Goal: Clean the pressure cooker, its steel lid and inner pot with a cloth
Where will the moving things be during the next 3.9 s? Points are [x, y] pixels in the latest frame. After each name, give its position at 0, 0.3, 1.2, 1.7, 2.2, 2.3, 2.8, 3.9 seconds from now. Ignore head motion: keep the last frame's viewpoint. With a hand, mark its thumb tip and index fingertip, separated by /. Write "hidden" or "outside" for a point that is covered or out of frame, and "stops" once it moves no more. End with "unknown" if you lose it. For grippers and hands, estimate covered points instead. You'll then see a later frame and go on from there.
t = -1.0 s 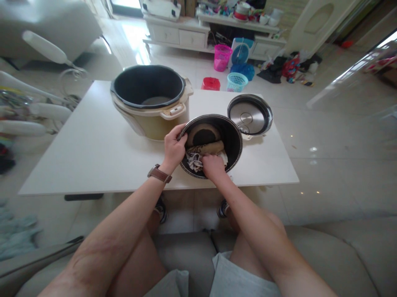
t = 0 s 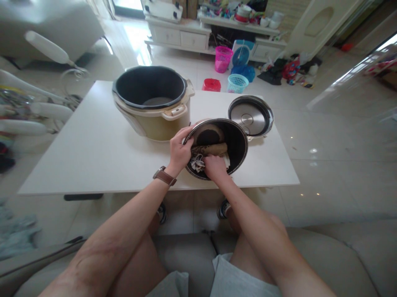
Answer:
gold inner pot with dark interior: [216, 148] [216, 148] [216, 148] [224, 148] [213, 144] stops
left hand: [193, 137]/[198, 127] [193, 138]/[198, 128] [194, 137]/[200, 127] [199, 142]/[205, 133] [189, 138]/[193, 128] [188, 137]/[192, 126] [191, 135]/[195, 127] [190, 138]/[194, 130]
right hand: [207, 163]/[205, 164] [207, 163]/[204, 163] [206, 163]/[204, 163] [205, 160]/[199, 157] [208, 161]/[206, 163] [209, 161]/[208, 163] [210, 160]/[209, 163] [206, 161]/[204, 164]

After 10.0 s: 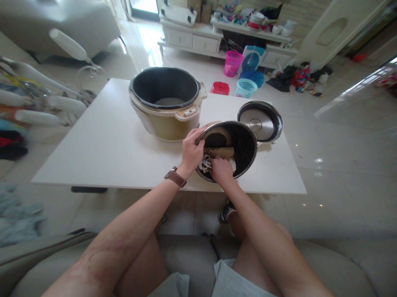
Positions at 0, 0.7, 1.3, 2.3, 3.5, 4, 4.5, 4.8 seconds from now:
left hand: [204, 136]/[211, 129] [203, 137]/[211, 129] [203, 137]/[211, 129] [204, 136]/[211, 128] [205, 139]/[210, 131] [203, 143]/[209, 136] [197, 136]/[207, 127] [202, 136]/[211, 126]

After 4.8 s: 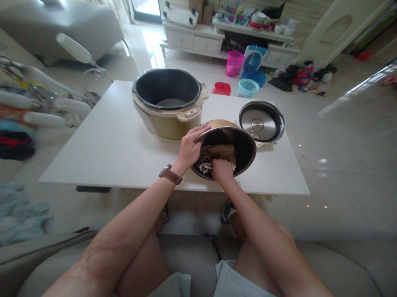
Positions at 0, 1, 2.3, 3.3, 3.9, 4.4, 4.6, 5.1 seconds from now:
brown and white patterned cloth: [216, 155] [204, 157] [211, 157] [212, 156] [215, 155] [213, 153] [211, 155] [215, 155]
left hand: [203, 136]/[212, 127] [197, 136]/[198, 127] [201, 140]/[209, 130] [199, 140]/[208, 126] [200, 140]/[208, 130] [201, 142]/[207, 132] [198, 140]/[205, 128] [197, 140]/[207, 126]
right hand: [214, 166]/[211, 166] [207, 169]/[201, 165] [212, 167]/[207, 166] [212, 164]/[209, 166] [212, 166]/[208, 166] [208, 163]/[203, 160] [208, 165]/[204, 166] [215, 164]/[211, 166]

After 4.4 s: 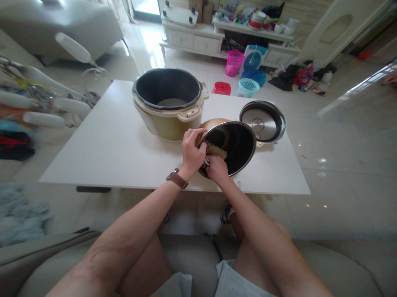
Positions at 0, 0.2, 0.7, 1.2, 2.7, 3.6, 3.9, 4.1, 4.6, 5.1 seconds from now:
left hand: [202, 142]/[208, 132] [199, 140]/[206, 128] [198, 140]/[208, 126] [207, 145]/[215, 135] [199, 140]/[211, 127] [206, 141]/[216, 131] [205, 138]/[214, 129] [208, 141]/[217, 132] [201, 141]/[206, 130] [196, 135]/[203, 125]
right hand: [209, 163]/[204, 160] [209, 164]/[205, 165] [215, 164]/[212, 165] [210, 160]/[205, 158] [211, 166]/[206, 165] [210, 162]/[204, 160] [218, 164]/[214, 165] [217, 165]/[212, 163] [210, 165]/[204, 163] [211, 164]/[207, 165]

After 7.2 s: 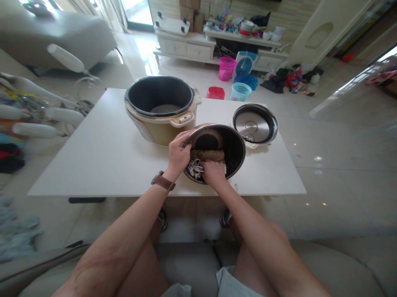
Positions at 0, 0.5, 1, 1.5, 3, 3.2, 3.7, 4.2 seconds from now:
gold inner pot with dark interior: [214, 153] [218, 153] [220, 153] [217, 153] [224, 153] [226, 152] [217, 153] [218, 152]
brown and white patterned cloth: [205, 159] [207, 158] [210, 158] [208, 158] [213, 156] [215, 155] [209, 158] [210, 158]
left hand: [190, 142]/[199, 132] [196, 143]/[203, 134] [196, 144]/[202, 135] [191, 146]/[202, 131] [199, 148]/[207, 137] [202, 151]/[210, 139] [191, 147]/[199, 129] [192, 147]/[202, 132]
right hand: [204, 170]/[200, 168] [205, 169]/[199, 167] [206, 169]/[203, 168] [207, 168]/[203, 169] [211, 168]/[206, 164] [210, 166]/[205, 162] [208, 169]/[205, 169] [208, 169]/[205, 168]

